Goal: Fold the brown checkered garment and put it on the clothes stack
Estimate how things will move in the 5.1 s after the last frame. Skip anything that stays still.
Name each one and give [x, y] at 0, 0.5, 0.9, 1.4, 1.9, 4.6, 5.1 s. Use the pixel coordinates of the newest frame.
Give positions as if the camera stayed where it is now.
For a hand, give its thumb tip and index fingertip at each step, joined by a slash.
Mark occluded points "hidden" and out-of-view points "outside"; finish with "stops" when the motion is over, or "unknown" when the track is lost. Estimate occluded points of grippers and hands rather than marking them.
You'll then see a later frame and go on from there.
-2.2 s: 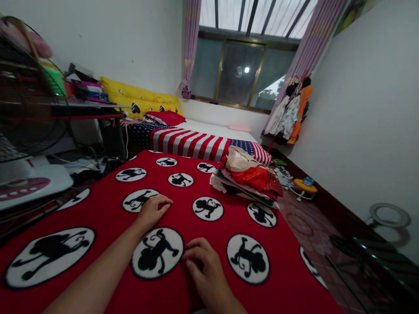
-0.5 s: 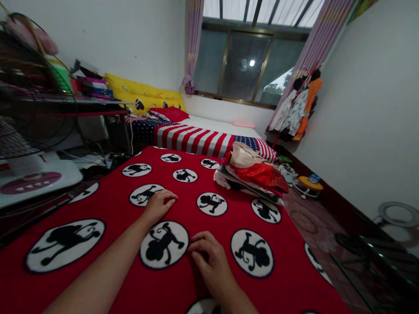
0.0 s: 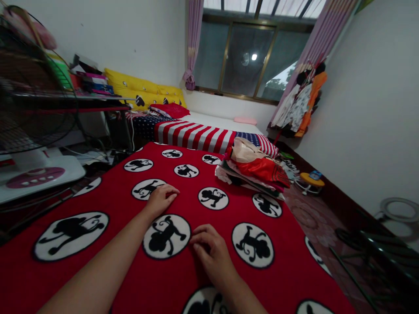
brown checkered garment with beige and red trim: [254, 159] [254, 159] [254, 159] [254, 159] [254, 159] hidden [179, 225]
magenta garment: hidden hidden hidden hidden hidden [187, 195] [174, 173]
right hand: [198, 246]/[189, 245] [198, 245]/[189, 245] [198, 246]/[189, 246] [198, 245]/[189, 245] [198, 244]/[189, 245] [201, 179]/[201, 182] [208, 208]/[208, 210]

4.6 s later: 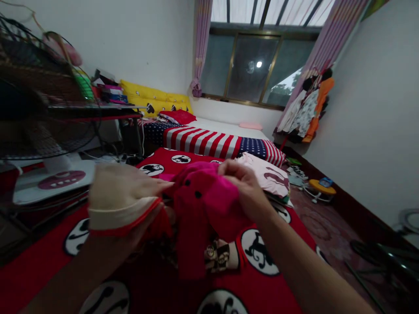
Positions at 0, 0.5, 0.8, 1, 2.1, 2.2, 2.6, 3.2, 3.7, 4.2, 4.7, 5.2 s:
brown checkered garment with beige and red trim: hidden [191, 229] [194, 212] [194, 206] [153, 175] [153, 175] [153, 175] [153, 175] [153, 175] [153, 175] [153, 175] hidden
magenta garment: [200, 201] [185, 179] [180, 171] [178, 168] [176, 161] stops
pale pink shirt: [267, 174] [267, 174] [267, 174] [267, 174] [267, 174] [267, 174] [257, 169] [185, 225] [187, 224] [167, 227] [169, 243] [148, 148]
green shirt with gold print: hidden hidden hidden hidden hidden hidden hidden [259, 171] [256, 172] [221, 196] [213, 194] [153, 115]
right hand: [214, 186]/[215, 189] [218, 213]/[218, 215] [223, 213]/[221, 214] [219, 215]/[217, 218] [233, 194]/[231, 193] [247, 180]/[244, 177] [253, 176]/[253, 175] [210, 224]/[210, 230] [254, 180]/[253, 180] [240, 198]/[247, 200] [219, 205]/[224, 210] [227, 206]/[226, 207]

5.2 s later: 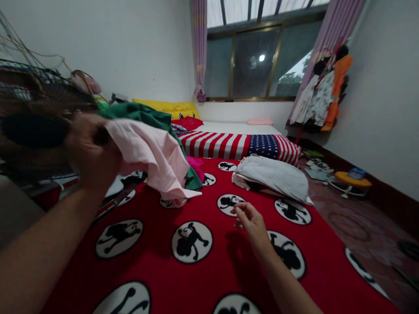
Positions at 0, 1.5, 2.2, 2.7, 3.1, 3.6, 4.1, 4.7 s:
pale pink shirt: [154, 157] [153, 210] stops
green shirt with gold print: [154, 126] [158, 174] stops
light grey garment: [273, 177] [231, 205] [212, 223] [202, 251] [127, 225] [139, 253] outside [65, 250]
cream shirt with yellow print: hidden [271, 178] [266, 173] [261, 159] [232, 225] [205, 244] [89, 185] [136, 197]
left hand: [131, 148]/[131, 142] [196, 193]/[200, 188] [224, 248]/[221, 238] [209, 219]/[202, 217] [177, 203]/[167, 205] [195, 312]/[195, 298] [111, 174]/[114, 170] [182, 203]/[180, 204]
right hand: [235, 207]/[235, 208] [237, 230]/[241, 227] [271, 180]/[271, 179] [273, 155]/[279, 156] [249, 211]/[258, 212] [200, 307]/[208, 301] [219, 255]/[216, 259] [245, 195]/[244, 193]

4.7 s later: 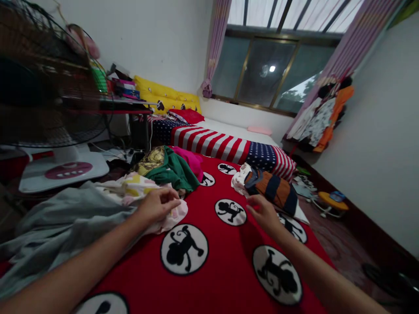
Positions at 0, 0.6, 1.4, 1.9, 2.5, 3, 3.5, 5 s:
orange and navy striped sweater: [272, 189] [255, 184] [236, 241] [233, 255] [168, 265] [148, 247] stops
white shirt with blue print: hidden [280, 193] [266, 187] [265, 173] [201, 196] [205, 196] [201, 199] [215, 226]
left hand: [180, 204]/[178, 204] [186, 208]/[188, 209] [225, 287]/[226, 283] [225, 270]/[227, 270] [153, 170]/[154, 172] [187, 218]/[186, 217] [181, 219]/[185, 219] [176, 183]/[178, 180]
right hand: [248, 205]/[246, 203] [259, 218]/[266, 218] [266, 192]/[265, 191] [286, 166]/[286, 167] [244, 212]/[241, 201] [214, 198]/[215, 195] [213, 190]/[210, 188] [250, 204]/[256, 211]

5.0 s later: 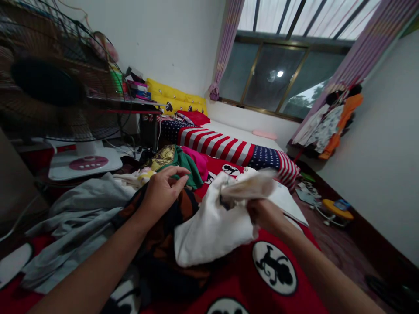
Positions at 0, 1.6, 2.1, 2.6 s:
white shirt with blue print: [219, 218] [230, 231] [231, 243] hidden
plain white garment: [287, 201] hidden [283, 178] [212, 221]
left hand: [188, 176]/[189, 175] [216, 232]/[216, 227] [218, 221]/[214, 229] [209, 219]/[211, 208]

